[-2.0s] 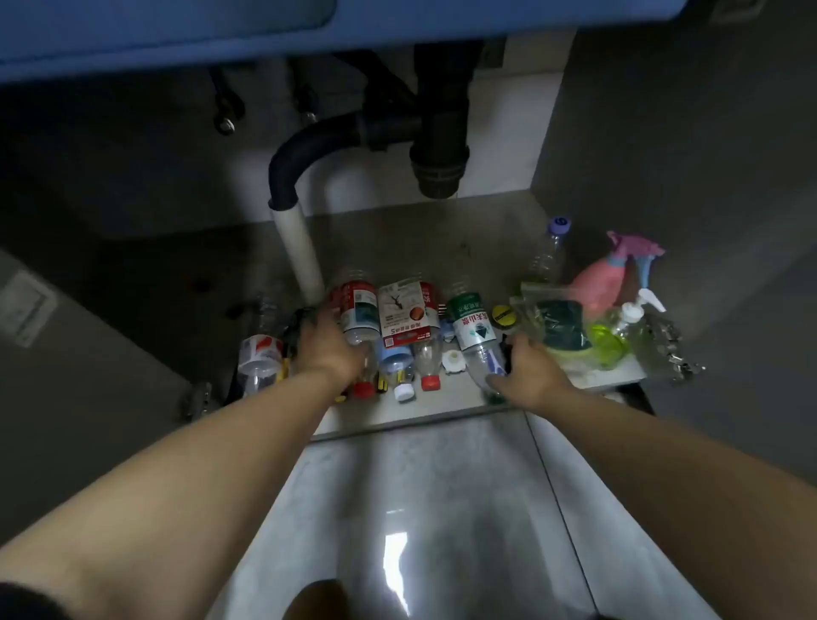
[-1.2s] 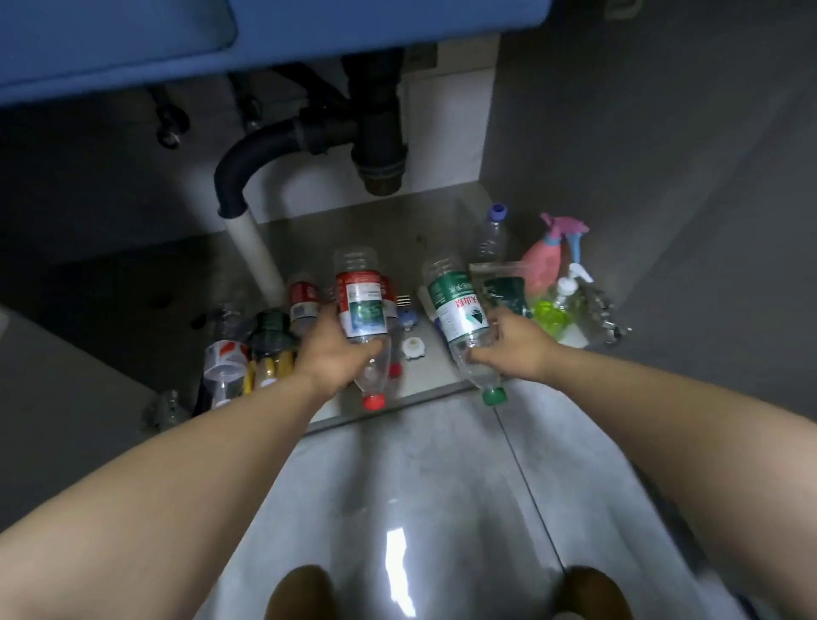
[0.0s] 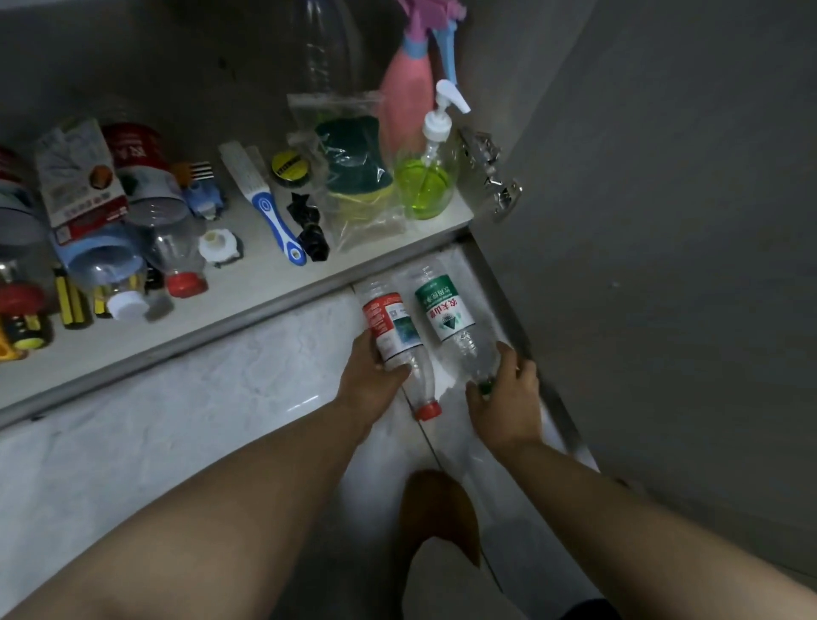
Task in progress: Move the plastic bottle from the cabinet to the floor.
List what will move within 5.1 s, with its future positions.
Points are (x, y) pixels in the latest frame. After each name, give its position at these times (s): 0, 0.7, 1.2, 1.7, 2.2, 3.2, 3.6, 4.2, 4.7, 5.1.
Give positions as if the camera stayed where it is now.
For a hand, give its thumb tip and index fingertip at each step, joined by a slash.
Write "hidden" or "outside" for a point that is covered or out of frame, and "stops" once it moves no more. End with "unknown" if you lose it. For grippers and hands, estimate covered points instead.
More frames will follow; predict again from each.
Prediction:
clear bottle with red label and red cap: (398, 343) (450, 306) (450, 298) stops
clear bottle with green-white label and green cap: (453, 322) (480, 288) (483, 278) stops
ribbed clear bottle with white-orange label: outside outside outside outside outside outside outside (351, 398) (370, 355) (394, 338)
clear bottle with dark green label and white cap: outside outside outside outside outside outside (3, 209) (401, 361) (407, 325) (425, 313)
left hand: (414, 365)/(397, 337) (455, 358)/(443, 307) (408, 367)/(425, 336) (59, 349)/(95, 330) outside outside outside (372, 411)/(323, 378) (389, 366)/(356, 333) (407, 368)/(400, 330)
right hand: (469, 387)/(497, 343) (487, 373)/(503, 351) (459, 394)/(452, 394) (279, 354)/(269, 349) (73, 207)/(116, 166) outside (119, 343)/(166, 300) (419, 424)/(446, 387) (422, 378)/(450, 340) (431, 394)/(428, 329)

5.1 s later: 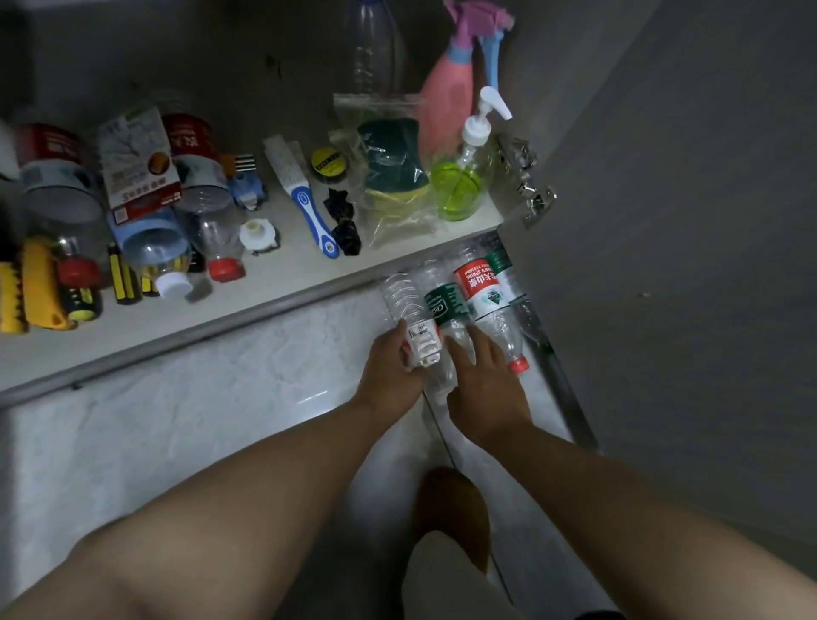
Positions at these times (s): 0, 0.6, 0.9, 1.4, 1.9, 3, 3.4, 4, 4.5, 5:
ribbed clear bottle with white-orange label: (419, 335) (421, 337) (421, 337) (418, 335) (409, 330) hidden hidden hidden (314, 382) (314, 382)
clear bottle with red label and red cap: (61, 194) (61, 194) (61, 194) (61, 194) (61, 194) (57, 179) (37, 174) (156, 253) (318, 384) (325, 360)
clear bottle with red label and red cap: (204, 192) (204, 192) (204, 192) (204, 192) (204, 192) (194, 169) (187, 156) (295, 243) (376, 366) (365, 345)
left hand: (429, 365)/(424, 328) (416, 377)/(420, 329) (416, 371)/(412, 322) (428, 374)/(415, 318) (396, 365)/(412, 340) (90, 203)/(55, 202) (62, 209)/(32, 207) (199, 344)/(145, 286) (344, 432)/(304, 404) (362, 380)/(333, 349)
right hand: (451, 393)/(452, 329) (451, 385)/(455, 323) (450, 386)/(455, 316) (440, 381)/(443, 322) (439, 374)/(422, 342) (170, 205)/(219, 168) (179, 197)/(229, 164) (277, 307)/(348, 265) (371, 404)/(413, 361) (341, 416)/(372, 350)

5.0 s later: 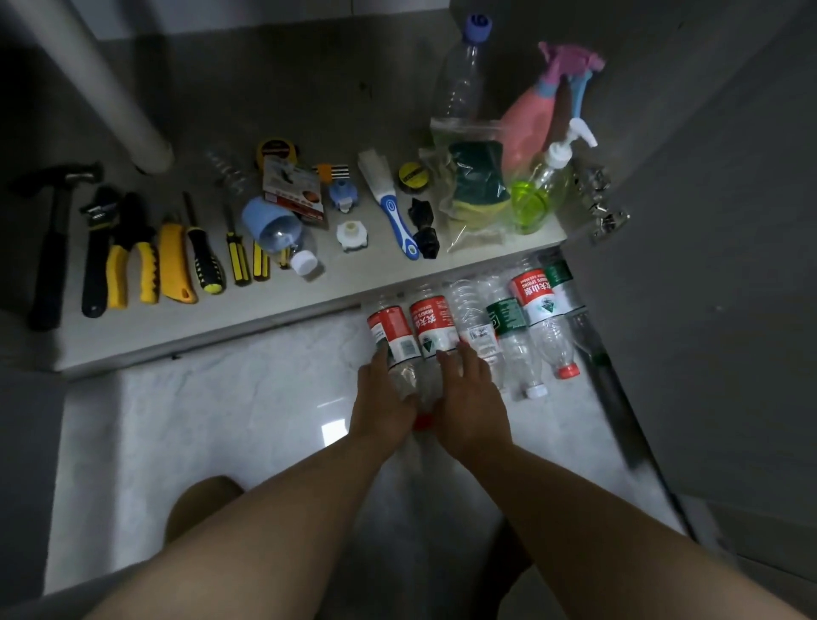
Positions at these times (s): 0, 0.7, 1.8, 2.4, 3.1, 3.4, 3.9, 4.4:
clear bottle with blue label and white cap: (267, 220) (267, 220) (265, 214) (284, 277) (366, 380) (381, 371) (377, 370) (373, 371)
left hand: (435, 370)/(407, 342) (423, 380)/(404, 344) (220, 255)/(229, 245) (290, 251)/(277, 246) (387, 354)/(334, 336) (391, 357)/(342, 322) (375, 387)/(358, 351) (388, 394)/(377, 352)
right hand: (411, 403)/(442, 346) (414, 405)/(434, 354) (283, 251)/(307, 259) (344, 303)/(352, 315) (445, 378)/(445, 365) (439, 364)/(437, 357) (440, 363)/(437, 353) (431, 364)/(431, 351)

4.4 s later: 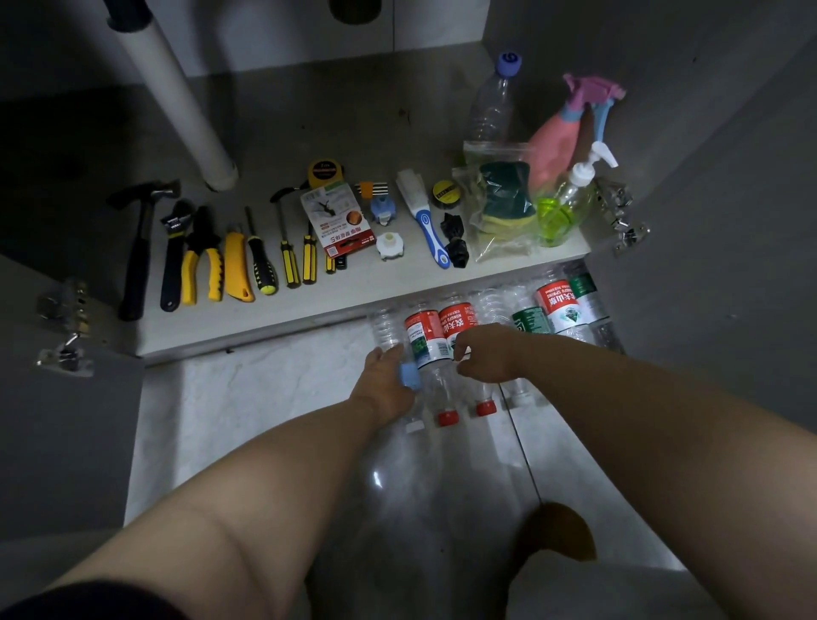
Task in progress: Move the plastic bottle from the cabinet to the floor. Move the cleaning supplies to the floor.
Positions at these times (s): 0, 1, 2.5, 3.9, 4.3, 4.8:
clear bottle with blue label and white cap: (403, 372) (372, 389) stops
sponges in clear zip bags: (503, 197) (501, 197) (590, 203) (652, 264) (627, 377) (608, 444)
left hand: (418, 391)/(409, 353) (437, 237)/(453, 240) (663, 196)/(540, 146) (786, 198)/(617, 200) (569, 304)/(550, 319) (499, 377)/(500, 386)
right hand: (460, 363)/(459, 352) (508, 189)/(531, 221) (635, 192)/(582, 196) (733, 238)/(650, 218) (635, 375)/(612, 369) (615, 433)/(600, 433)

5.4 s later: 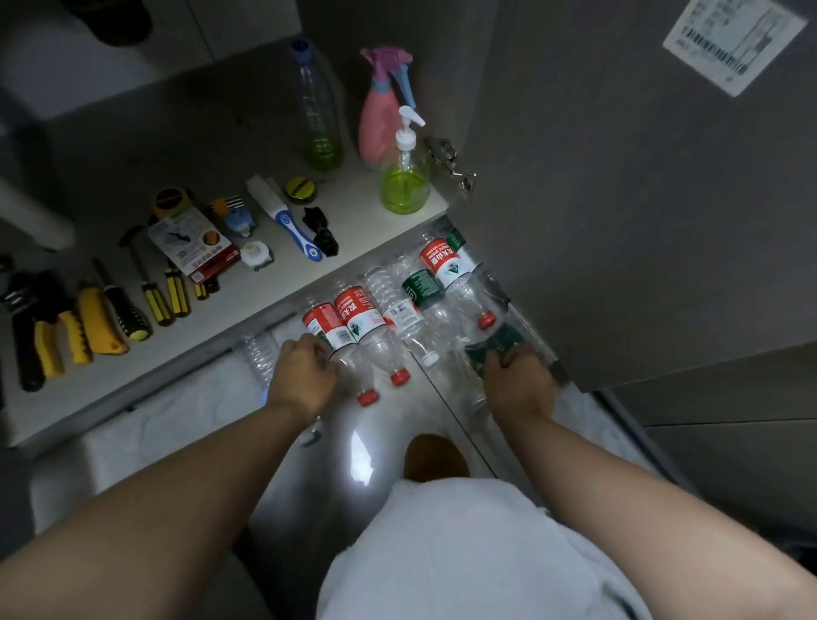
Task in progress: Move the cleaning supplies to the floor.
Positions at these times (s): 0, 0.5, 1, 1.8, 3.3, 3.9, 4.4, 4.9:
clear bottle with blue label and white cap: (272, 381) (294, 379) (309, 371) stops
pump bottle of green soap: (405, 179) (405, 179) (405, 179) (400, 176) (299, 262) (280, 256) (277, 325) (299, 331)
pink spray bottle: (379, 115) (379, 115) (379, 115) (379, 115) (379, 131) (398, 249) (437, 394) (432, 395)
left hand: (333, 361)/(328, 351) (303, 378)/(266, 347) (318, 375)/(295, 345) (298, 244)/(314, 236) (295, 224)/(280, 209) (312, 234)/(281, 192) (323, 323)/(291, 266) (344, 339)/(314, 262)
right hand: (496, 354)/(515, 360) (461, 370)/(490, 336) (426, 365)/(434, 323) (393, 135)/(396, 87) (376, 85)/(375, 55) (414, 184)/(416, 174) (442, 373)/(440, 359) (448, 383)/(437, 360)

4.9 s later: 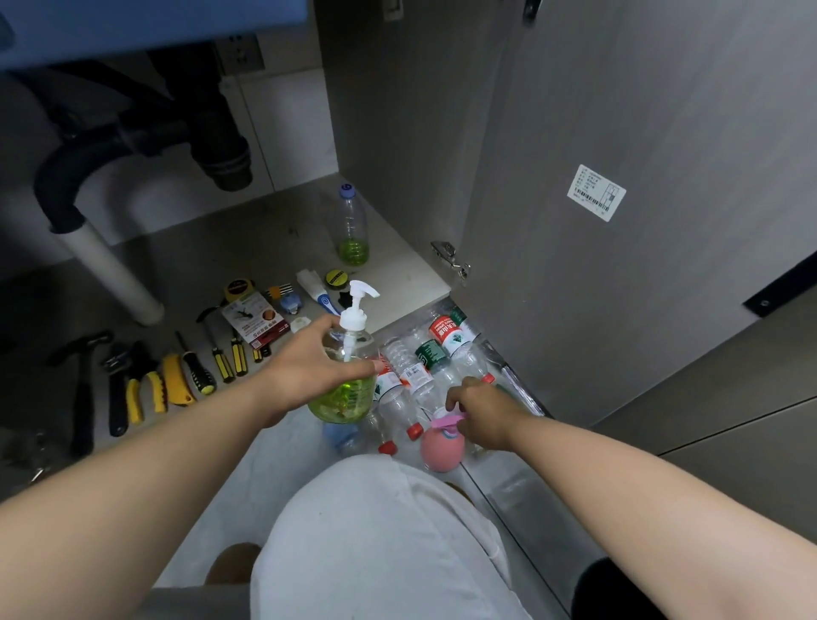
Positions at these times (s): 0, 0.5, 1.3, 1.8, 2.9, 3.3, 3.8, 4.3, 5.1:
pump bottle of green soap: (345, 373) (340, 366) (552, 439) (529, 458) (517, 453) stops
purple-capped bottle with green liquid: (351, 230) (351, 230) (351, 230) (351, 230) (345, 232) (349, 242) (275, 387) (278, 412) (275, 402)
left hand: (386, 364)/(361, 321) (381, 364)/(357, 314) (460, 362)/(461, 342) (433, 352)/(433, 340) (295, 311)/(300, 308) (326, 319)/(307, 276) (299, 403)/(278, 364) (297, 418)/(275, 398) (247, 410)/(242, 382)
right hand: (455, 422)/(446, 405) (361, 279)/(368, 302) (565, 401)/(564, 410) (553, 451)/(542, 438) (347, 208)/(338, 185) (329, 225)/(331, 210) (254, 336)/(271, 325) (330, 344)/(333, 350) (353, 327)/(354, 325)

